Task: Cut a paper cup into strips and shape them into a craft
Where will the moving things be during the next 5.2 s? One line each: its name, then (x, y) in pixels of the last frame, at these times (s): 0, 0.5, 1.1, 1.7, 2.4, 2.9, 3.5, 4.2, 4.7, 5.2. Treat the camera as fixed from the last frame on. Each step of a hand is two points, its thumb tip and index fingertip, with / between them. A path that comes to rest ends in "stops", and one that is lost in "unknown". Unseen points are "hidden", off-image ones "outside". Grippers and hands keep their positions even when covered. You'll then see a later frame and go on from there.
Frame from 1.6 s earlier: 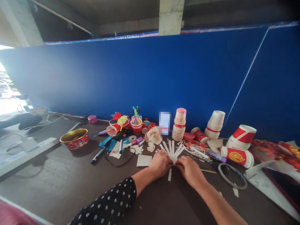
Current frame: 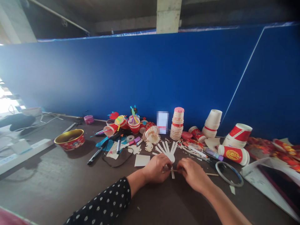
left hand: (168, 171)/(171, 169) (174, 180)/(171, 178) (168, 177)/(170, 180) (166, 176)/(168, 179) (172, 179)/(168, 179) (169, 175)/(169, 177) (170, 177)/(171, 175) (168, 177)/(171, 179) (168, 178)/(170, 177) (168, 175)/(172, 178)
right hand: (182, 169)/(179, 173) (181, 174)/(177, 177) (176, 178)/(176, 181) (175, 175)/(175, 180) (176, 176)/(176, 181) (176, 175)/(175, 178) (176, 174)/(173, 176) (178, 176)/(175, 179) (175, 174)/(173, 178) (175, 172)/(174, 177)

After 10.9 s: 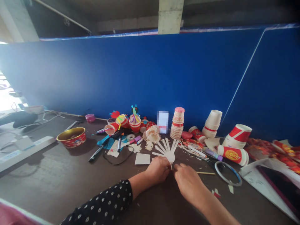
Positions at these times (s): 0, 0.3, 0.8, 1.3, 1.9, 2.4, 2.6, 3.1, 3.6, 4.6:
thin wooden stick: (203, 173) (203, 172) (202, 172) (202, 171) (201, 171) (202, 171) (202, 170) (202, 170) (202, 168) (196, 166)
right hand: (178, 173)/(173, 174) (178, 172)/(174, 174) (178, 172)/(172, 171) (178, 172)/(172, 172) (180, 172)/(173, 174) (179, 172)/(174, 174) (178, 170)/(173, 172) (182, 170)/(172, 166) (185, 173)/(176, 166) (183, 175)/(171, 158)

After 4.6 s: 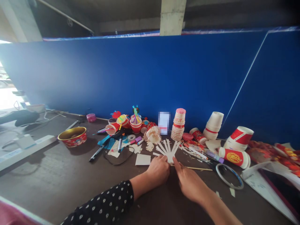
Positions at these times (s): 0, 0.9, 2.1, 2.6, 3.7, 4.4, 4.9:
thin wooden stick: (197, 168) (202, 169) stops
right hand: (184, 177)/(172, 159) (179, 166)/(177, 172) (176, 164)/(171, 164) (176, 164)/(173, 171) (182, 170)/(177, 173) stops

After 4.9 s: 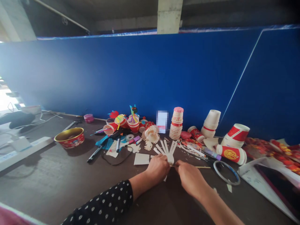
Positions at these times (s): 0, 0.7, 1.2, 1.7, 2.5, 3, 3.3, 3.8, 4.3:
thin wooden stick: (202, 167) (201, 167) (202, 168) (203, 168) (211, 172) (204, 171) stops
right hand: (179, 168)/(176, 171) (182, 172)/(175, 171) (181, 171)/(176, 172) (178, 166)/(176, 171) (182, 163)/(177, 160) (175, 166)/(172, 168) (176, 167)/(172, 169) (177, 170)/(173, 171) (176, 174)/(173, 174)

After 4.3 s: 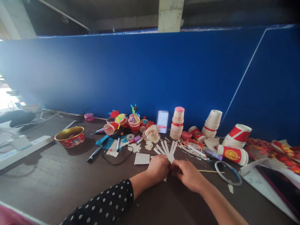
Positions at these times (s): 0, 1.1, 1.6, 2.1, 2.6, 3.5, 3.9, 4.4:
right hand: (177, 174)/(174, 174) (181, 176)/(177, 181) (181, 179)/(176, 182) (181, 177)/(178, 181) (178, 175)/(176, 179) (181, 177)/(178, 180) stops

